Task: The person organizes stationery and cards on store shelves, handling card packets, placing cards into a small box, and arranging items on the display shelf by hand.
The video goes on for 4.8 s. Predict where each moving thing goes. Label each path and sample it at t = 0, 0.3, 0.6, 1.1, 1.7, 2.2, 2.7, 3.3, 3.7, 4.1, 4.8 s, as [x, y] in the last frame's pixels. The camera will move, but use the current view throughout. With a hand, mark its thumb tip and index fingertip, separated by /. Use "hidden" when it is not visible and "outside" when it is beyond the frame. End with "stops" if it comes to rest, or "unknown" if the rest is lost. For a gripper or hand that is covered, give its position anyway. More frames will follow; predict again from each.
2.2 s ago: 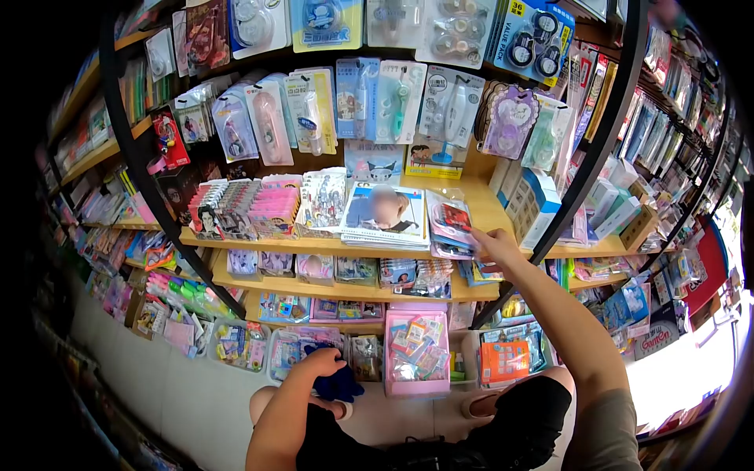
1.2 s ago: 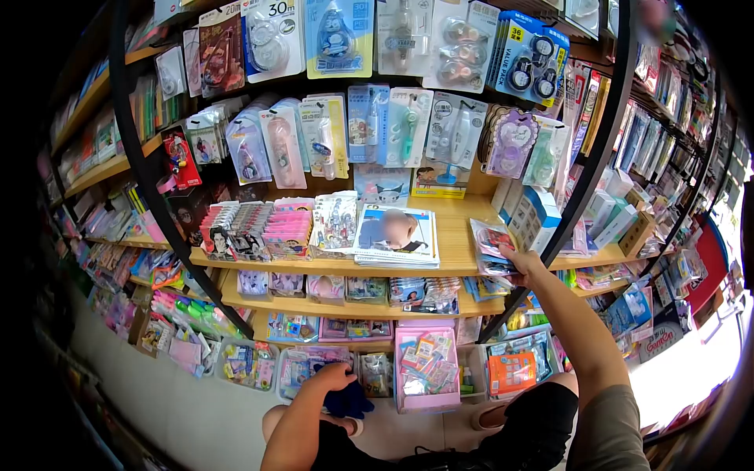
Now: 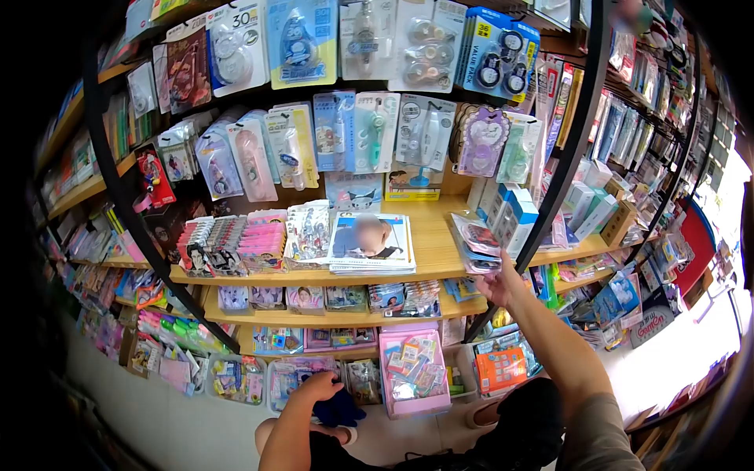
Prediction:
blue cleaning cloth: [339, 409] [338, 409] [335, 409] [334, 408] [338, 406] [340, 408] [339, 409] [340, 404] [345, 399] [342, 393] [342, 390]
stack of CD portrait booklets: [371, 241] [371, 241] [369, 243] [367, 240] [395, 239] [425, 245] stops
left hand: [343, 386]/[335, 379] [347, 385]/[338, 378] [343, 382]/[337, 375] [345, 380]/[337, 373] [343, 381]/[336, 373] [346, 384]/[338, 375] [342, 385]/[335, 380] [332, 402]/[324, 395] [340, 401]/[332, 394] [340, 393]/[331, 385] [341, 388]/[333, 380]
right hand: [497, 252]/[484, 265] [429, 255]/[430, 265] [395, 240]/[396, 252] [384, 245]/[388, 253] [417, 247]/[419, 253] [449, 253]/[448, 262] [444, 254]/[440, 261] [479, 333]/[479, 344] [451, 336]/[453, 333] [428, 299]/[431, 298] [429, 295]/[426, 298]

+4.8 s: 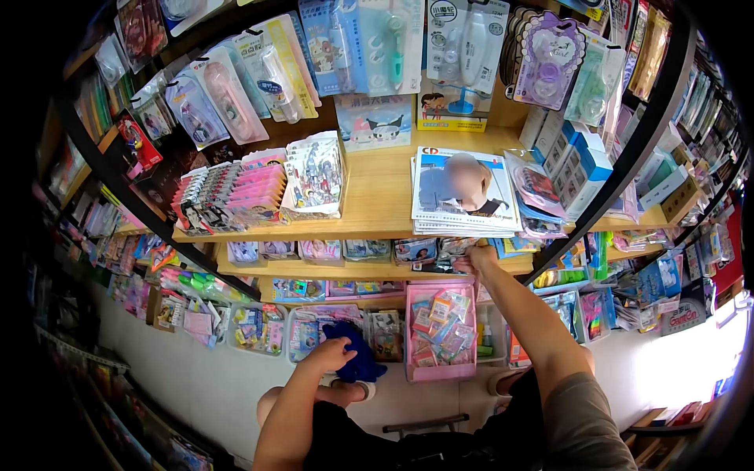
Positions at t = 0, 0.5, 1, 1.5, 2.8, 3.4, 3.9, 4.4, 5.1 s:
blue cleaning cloth: [357, 356] [356, 360] [346, 364] [342, 365] [348, 377] stops
small display box of blue card packets: [415, 251] [415, 251] [417, 251] [419, 251] [429, 310] [416, 303] [379, 221] [376, 189] [369, 184]
right hand: [467, 249]/[463, 251] [475, 261]/[471, 264] [427, 256]/[426, 264] [430, 253]/[426, 258] [461, 326]/[454, 325] [449, 319]/[444, 315] [413, 261]/[403, 263] [389, 225]/[384, 233] [387, 213]/[379, 232]

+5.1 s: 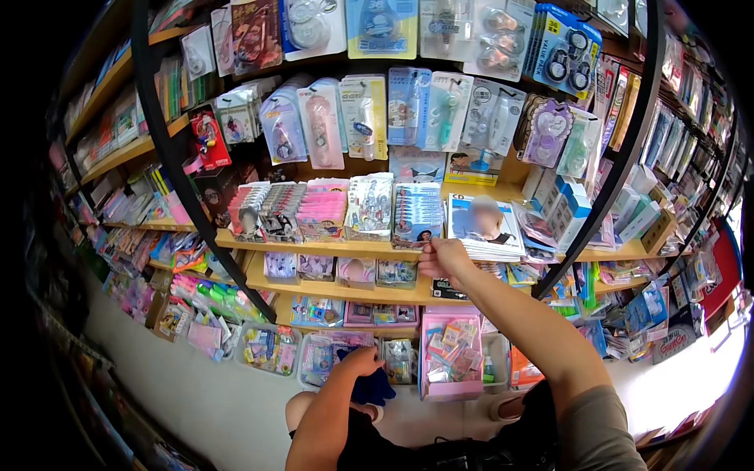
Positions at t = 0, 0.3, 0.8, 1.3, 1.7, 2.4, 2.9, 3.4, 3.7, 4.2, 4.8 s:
blue cleaning cloth: [371, 384] [372, 383] [372, 386] [375, 384] [375, 388] [367, 370] [359, 369] [394, 357] [507, 381] [514, 368] [515, 370]
left hand: [384, 362]/[375, 355] [386, 362]/[377, 355] [385, 363]/[377, 354] [379, 375]/[369, 370] [372, 375]/[362, 372] [388, 391]/[378, 389] [385, 380]/[375, 387] [376, 339]/[366, 342] [525, 358]/[519, 350] [513, 382]/[507, 378] [511, 376]/[511, 372]
right hand: [432, 237]/[425, 250] [419, 256]/[420, 258] [526, 362]/[534, 357] [523, 369]/[529, 369] [537, 380]/[534, 380] [505, 380]/[504, 377] [507, 378]/[506, 373] [490, 362]/[485, 362] [490, 367]/[482, 349] [521, 348]/[497, 347] [534, 354]/[520, 350]

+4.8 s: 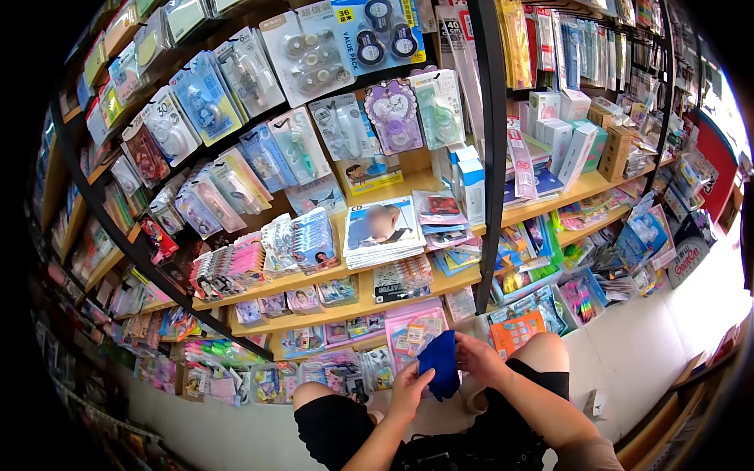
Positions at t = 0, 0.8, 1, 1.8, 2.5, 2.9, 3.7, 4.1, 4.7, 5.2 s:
blue cleaning cloth: [441, 363] [462, 357] [461, 369] [474, 347] [475, 340] [443, 352] [462, 347] [436, 347] [465, 339] [466, 338]
blue portrait card packet: hidden hidden hidden [312, 255] [321, 272] [364, 304] [436, 352] [467, 348] [457, 338] [438, 350]
left hand: [433, 371]/[435, 366] [425, 368]/[424, 365] [439, 356]/[438, 351] [331, 253]/[281, 254] [346, 277]/[300, 259] [418, 343]/[430, 333] [431, 347]/[425, 330] [481, 348]/[460, 320] [473, 346]/[459, 319] [437, 347]/[438, 336]
right hand: [462, 342]/[448, 340] [505, 322]/[496, 321] [464, 356]/[453, 356] [458, 363]/[455, 356] [456, 348]/[451, 334] [423, 348]/[427, 324] [452, 325]/[432, 331] [460, 327]/[436, 324] [462, 326]/[455, 319] [458, 323]/[456, 321]

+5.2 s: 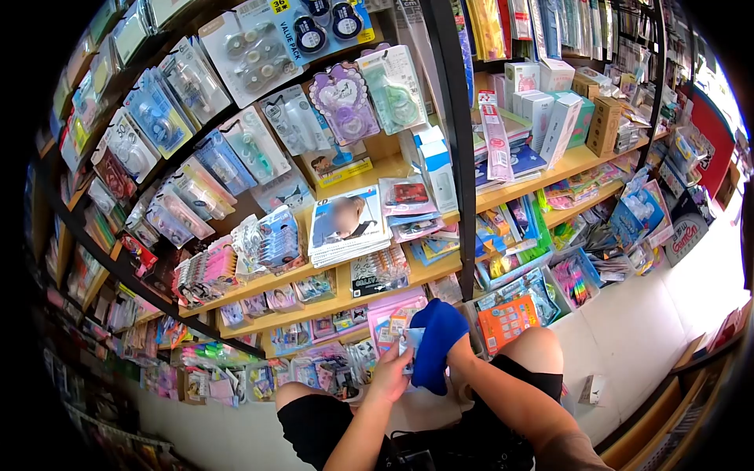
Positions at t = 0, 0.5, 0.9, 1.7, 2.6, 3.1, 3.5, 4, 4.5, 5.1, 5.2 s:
blue cleaning cloth: [437, 338] [447, 335] [450, 325] [419, 357] [439, 335] [422, 333] [425, 326] [431, 343] [441, 331] stops
blue portrait card packet: [410, 350] [415, 348] [419, 346] [390, 347] [277, 247] hidden hidden hidden hidden hidden hidden
blue portrait card packet: hidden hidden hidden hidden hidden [277, 256] [334, 313] [374, 333] [411, 349] [427, 333] [426, 337]
left hand: [408, 347]/[410, 334] [409, 338]/[421, 330] [424, 352]/[421, 337] [394, 345]/[390, 338] [279, 256]/[271, 245] [268, 264]/[263, 253] [328, 306]/[318, 300] [396, 332]/[420, 318] [399, 337]/[412, 320] [439, 336]/[422, 319] [438, 343]/[430, 325]
right hand: [428, 322]/[426, 320] [419, 341]/[418, 329] [436, 318]/[434, 310] [407, 337]/[403, 334] [421, 330]/[424, 335] [407, 329]/[413, 330] [421, 313]/[429, 318] [403, 345]/[403, 341] [427, 317]/[425, 320] [425, 322]/[413, 319] [429, 320]/[421, 317]

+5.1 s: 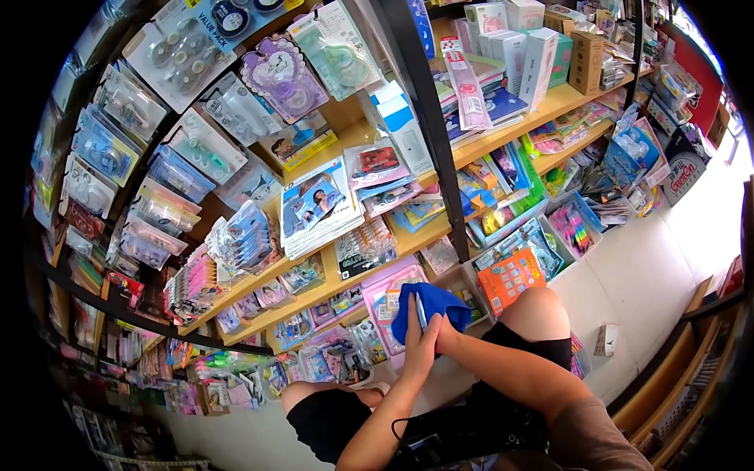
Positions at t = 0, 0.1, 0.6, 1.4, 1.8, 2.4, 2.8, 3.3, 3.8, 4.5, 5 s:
blue cleaning cloth: [431, 309] [437, 306] [429, 310] [427, 314] [423, 316] [408, 318] [423, 314] [427, 301] [421, 313] [418, 311] [388, 324]
blue portrait card packet: [421, 312] [420, 316] [352, 294] [250, 227] hidden hidden hidden hidden hidden hidden hidden
blue portrait card packet: hidden hidden hidden hidden [253, 254] [366, 310] [379, 319] [394, 330] [394, 297] [372, 320] [450, 327]
left hand: [433, 315]/[414, 297] [434, 322]/[423, 301] [337, 296]/[338, 282] [271, 255]/[253, 238] [249, 268]/[241, 261] [365, 314]/[360, 294] [382, 313]/[404, 291] [403, 326]/[395, 299] [380, 315]/[398, 294] [359, 318]/[337, 304] [476, 346]/[438, 293]
right hand: [417, 299]/[405, 297] [422, 296]/[414, 293] [417, 292]/[414, 301] [405, 308]/[413, 315] [404, 306]/[411, 315] [380, 337]/[376, 329] [393, 326]/[394, 323] [404, 297]/[406, 296] [391, 325]/[392, 312] [384, 320]/[375, 302] [421, 309]/[398, 297]

